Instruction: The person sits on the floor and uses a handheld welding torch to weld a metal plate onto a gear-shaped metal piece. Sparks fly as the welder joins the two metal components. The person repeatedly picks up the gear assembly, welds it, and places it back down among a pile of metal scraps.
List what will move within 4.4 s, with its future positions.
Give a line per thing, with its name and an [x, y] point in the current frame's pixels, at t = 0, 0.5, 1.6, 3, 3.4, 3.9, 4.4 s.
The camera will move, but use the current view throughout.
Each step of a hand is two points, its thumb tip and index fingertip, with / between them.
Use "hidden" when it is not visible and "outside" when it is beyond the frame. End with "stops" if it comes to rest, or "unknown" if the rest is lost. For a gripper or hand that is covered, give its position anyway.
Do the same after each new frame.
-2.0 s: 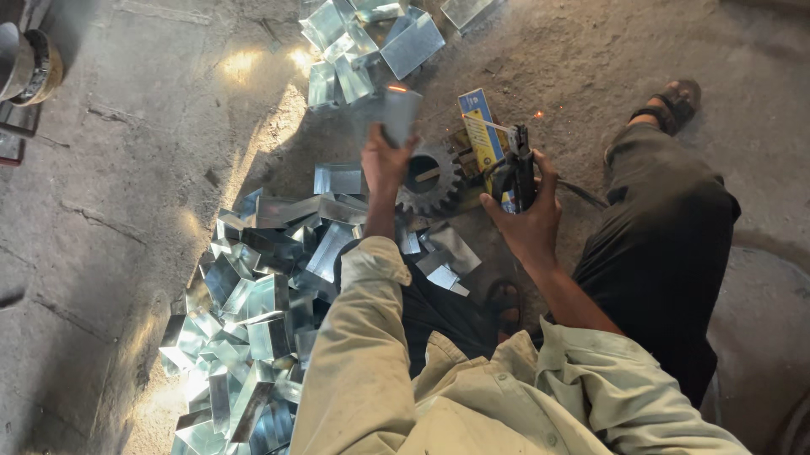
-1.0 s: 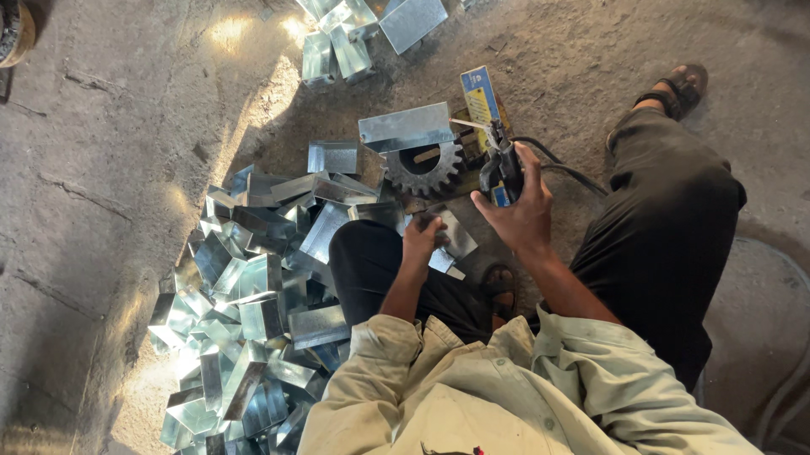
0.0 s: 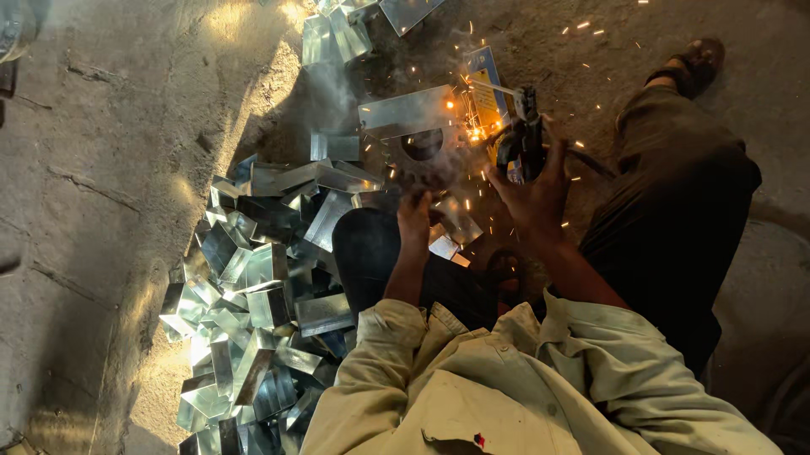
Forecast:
black welding electrode holder: [525, 136] [522, 142] [512, 144] [526, 138] [528, 136] [516, 139] [506, 153]
folded sheet metal box: [406, 112] [407, 114] [421, 123] [414, 134] [421, 128] [411, 112] [410, 119]
left hand: [428, 195]/[430, 192] [395, 113]/[399, 114] [406, 118]/[402, 103] [379, 168]/[372, 157] [426, 147]/[416, 113] [410, 113]/[396, 106] [404, 160]/[398, 157]
right hand: [488, 169]/[542, 118] [484, 171]/[540, 120] [479, 175]/[526, 123] [488, 168]/[534, 135] [490, 166]/[543, 117] [481, 170]/[530, 119] [478, 180]/[519, 129]

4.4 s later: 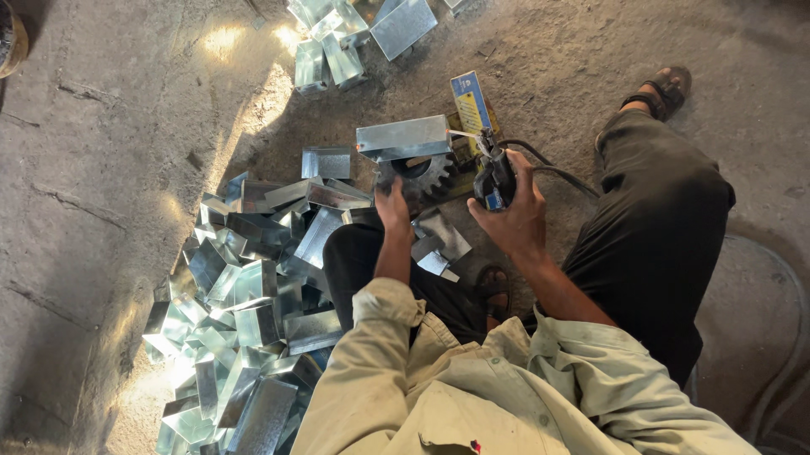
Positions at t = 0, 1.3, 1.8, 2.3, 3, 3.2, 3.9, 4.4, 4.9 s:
black welding electrode holder: [496, 173] [523, 152] [526, 151] [515, 132] [509, 150] [504, 150] [513, 152] [497, 160] [495, 162]
folded sheet metal box: [404, 138] [405, 133] outside hidden hidden hidden [288, 39] stops
folded sheet metal box: hidden hidden hidden hidden [241, 381] [239, 375] [340, 133] [405, 132] [405, 137]
left hand: [397, 177]/[391, 174] [397, 153]/[405, 150] outside [268, 335]/[256, 338] [271, 338]/[261, 358] [274, 336]/[268, 345] [353, 149]/[323, 141] [405, 159]/[399, 113] [403, 154]/[392, 110]
right hand: [470, 199]/[508, 150] [487, 181]/[535, 139] [489, 177]/[539, 132] [488, 169]/[528, 125] [482, 182]/[521, 136] [476, 181]/[517, 139] [480, 182]/[525, 140] [467, 186]/[508, 141] [464, 190]/[504, 144]

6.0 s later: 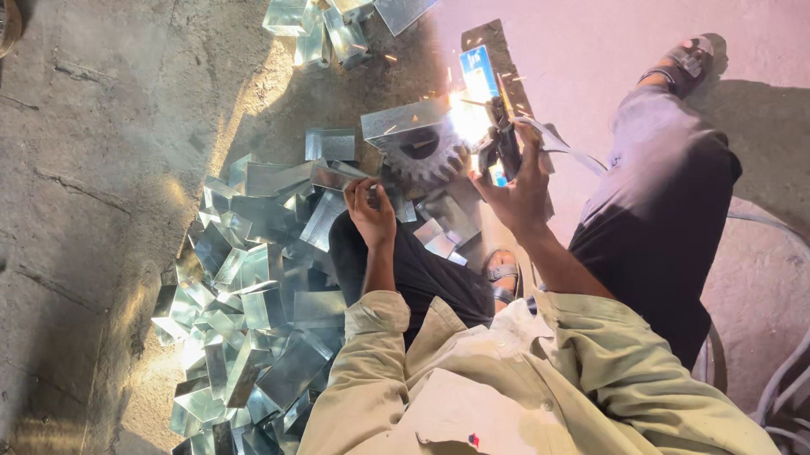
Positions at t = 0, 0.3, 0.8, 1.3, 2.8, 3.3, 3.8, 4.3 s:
black welding electrode holder: [504, 142] [507, 140] [521, 133] [525, 133] [492, 150] [491, 149] [494, 153] [510, 131]
left hand: [380, 187]/[375, 180] [382, 186]/[380, 183] [375, 181]/[366, 171] [426, 137]/[404, 74] [393, 185]/[392, 181] [392, 186]/[393, 182] [392, 187]/[393, 184] [396, 122]/[403, 120]
right hand: [472, 172]/[514, 125] [475, 173]/[511, 125] [483, 165]/[535, 120] [485, 163]/[539, 117] [470, 180]/[503, 129] [472, 181]/[501, 130] [477, 173]/[498, 130] [483, 162]/[526, 109]

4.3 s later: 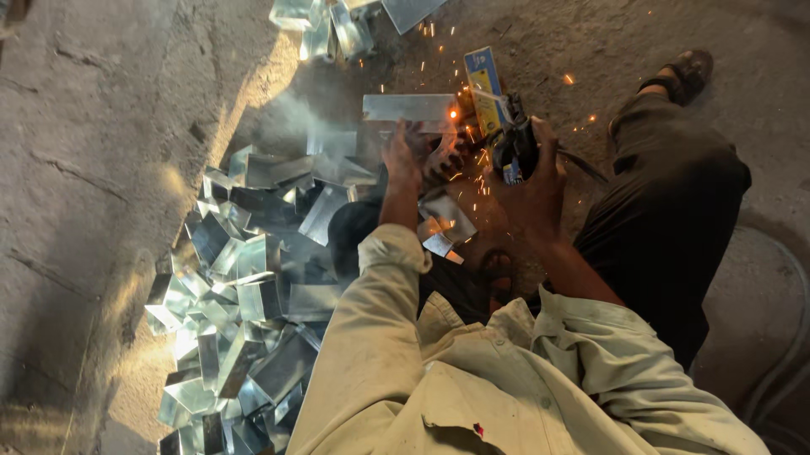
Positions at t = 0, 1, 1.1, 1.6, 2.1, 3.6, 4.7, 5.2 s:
folded sheet metal box: [410, 110] [424, 119] [426, 115] [428, 128] [428, 128] [424, 121] [414, 106] [414, 106]
left hand: [399, 123]/[407, 120] [429, 108]/[428, 101] [428, 107]/[427, 95] [385, 168]/[383, 159] [382, 183]/[379, 175] [438, 142]/[419, 93] [392, 179]/[388, 176] [397, 187]/[397, 184]
right hand: [488, 169]/[535, 119] [491, 165]/[543, 115] [488, 166]/[536, 117] [481, 167]/[532, 118] [482, 167]/[533, 120] [492, 159]/[541, 114] [483, 174]/[519, 125] [482, 175]/[519, 127]

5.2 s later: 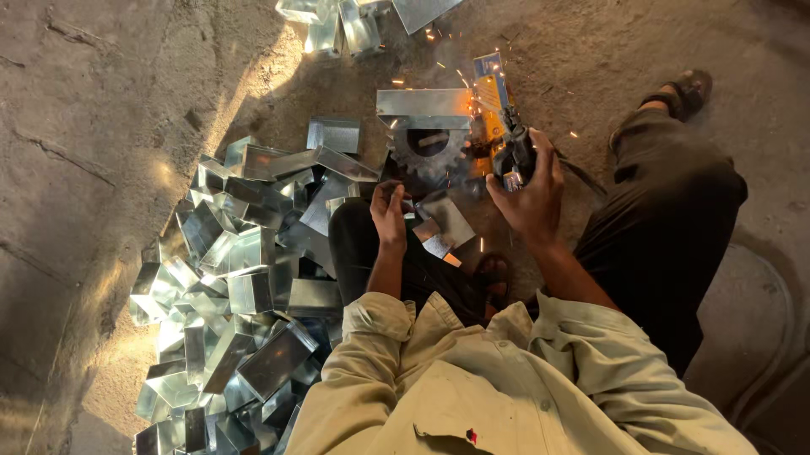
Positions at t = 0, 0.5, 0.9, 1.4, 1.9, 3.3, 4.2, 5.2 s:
black welding electrode holder: [518, 149] [512, 153] [514, 154] [529, 145] [558, 124] [520, 137] [523, 142] [521, 145]
folded sheet metal box: [424, 107] [424, 107] [424, 107] [424, 107] [422, 99] hidden hidden outside
folded sheet metal box: hidden hidden hidden hidden hidden hidden [246, 297] [416, 120]
left hand: [400, 185]/[400, 183] [399, 185]/[399, 183] [399, 185]/[401, 182] [397, 186]/[397, 182] [417, 100]/[420, 98] [319, 278]/[288, 287] [267, 260]/[263, 268] [397, 117]/[404, 112]
right hand: [489, 177]/[529, 131] [488, 180]/[526, 134] [490, 180]/[524, 133] [511, 174]/[536, 146] [516, 152]/[573, 113] [492, 164]/[538, 124] [499, 153]/[531, 124] [486, 172]/[531, 133]

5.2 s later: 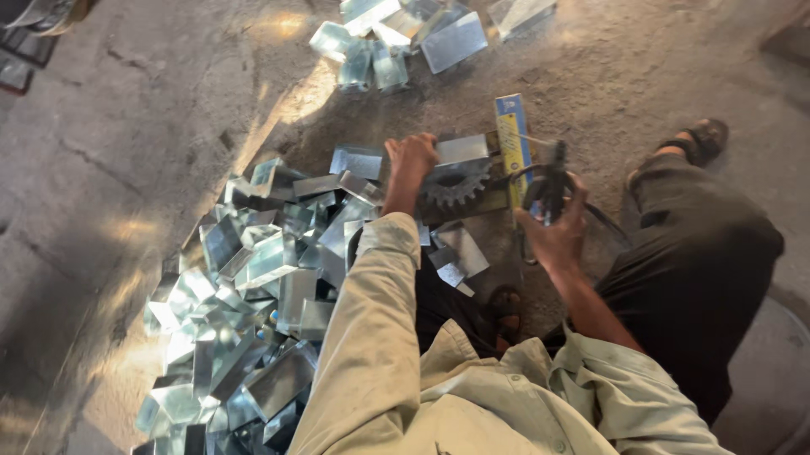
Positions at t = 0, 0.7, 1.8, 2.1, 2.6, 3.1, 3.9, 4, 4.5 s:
black welding electrode holder: [553, 186] [530, 185] [533, 186] [533, 185] [537, 185] [531, 186] [554, 172] [564, 173] [556, 172]
folded sheet metal box: [445, 154] [445, 160] [445, 160] [445, 160] [445, 160] [445, 160] [445, 160] [445, 160] [421, 119]
left hand: [427, 150]/[434, 146] [408, 207]/[408, 194] [410, 214]/[411, 204] [408, 213]/[411, 204] [412, 215]/[408, 201] [408, 215]/[408, 203] [407, 178]/[387, 157] [442, 159]/[420, 130] [423, 115]/[411, 112]
right hand: [516, 208]/[563, 174] [497, 212]/[543, 166] [502, 216]/[544, 172] [503, 213]/[546, 171] [505, 214]/[554, 172] [499, 215]/[545, 171] [520, 203]/[571, 170] [527, 203]/[579, 166] [518, 200]/[577, 160]

